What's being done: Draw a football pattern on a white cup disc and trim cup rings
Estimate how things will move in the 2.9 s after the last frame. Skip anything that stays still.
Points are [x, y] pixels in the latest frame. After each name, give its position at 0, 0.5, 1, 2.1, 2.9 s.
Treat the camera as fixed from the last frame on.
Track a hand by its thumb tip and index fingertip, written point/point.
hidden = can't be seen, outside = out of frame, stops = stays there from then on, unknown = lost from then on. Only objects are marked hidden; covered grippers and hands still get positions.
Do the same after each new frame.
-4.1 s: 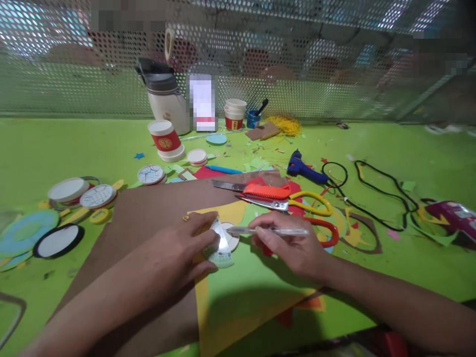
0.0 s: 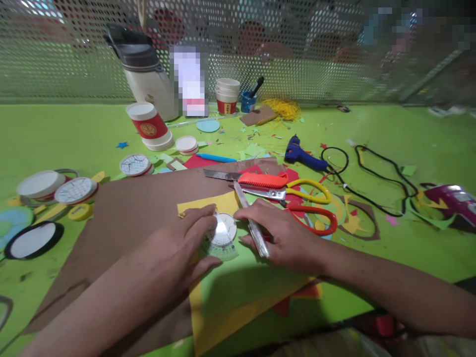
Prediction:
clear pen: [251, 219] [270, 211] [277, 218] [267, 228] [268, 231]
right hand: [244, 238]/[233, 223] [254, 219]/[241, 207] [260, 217]/[247, 211] [244, 227]/[237, 237] [245, 229]/[239, 238]

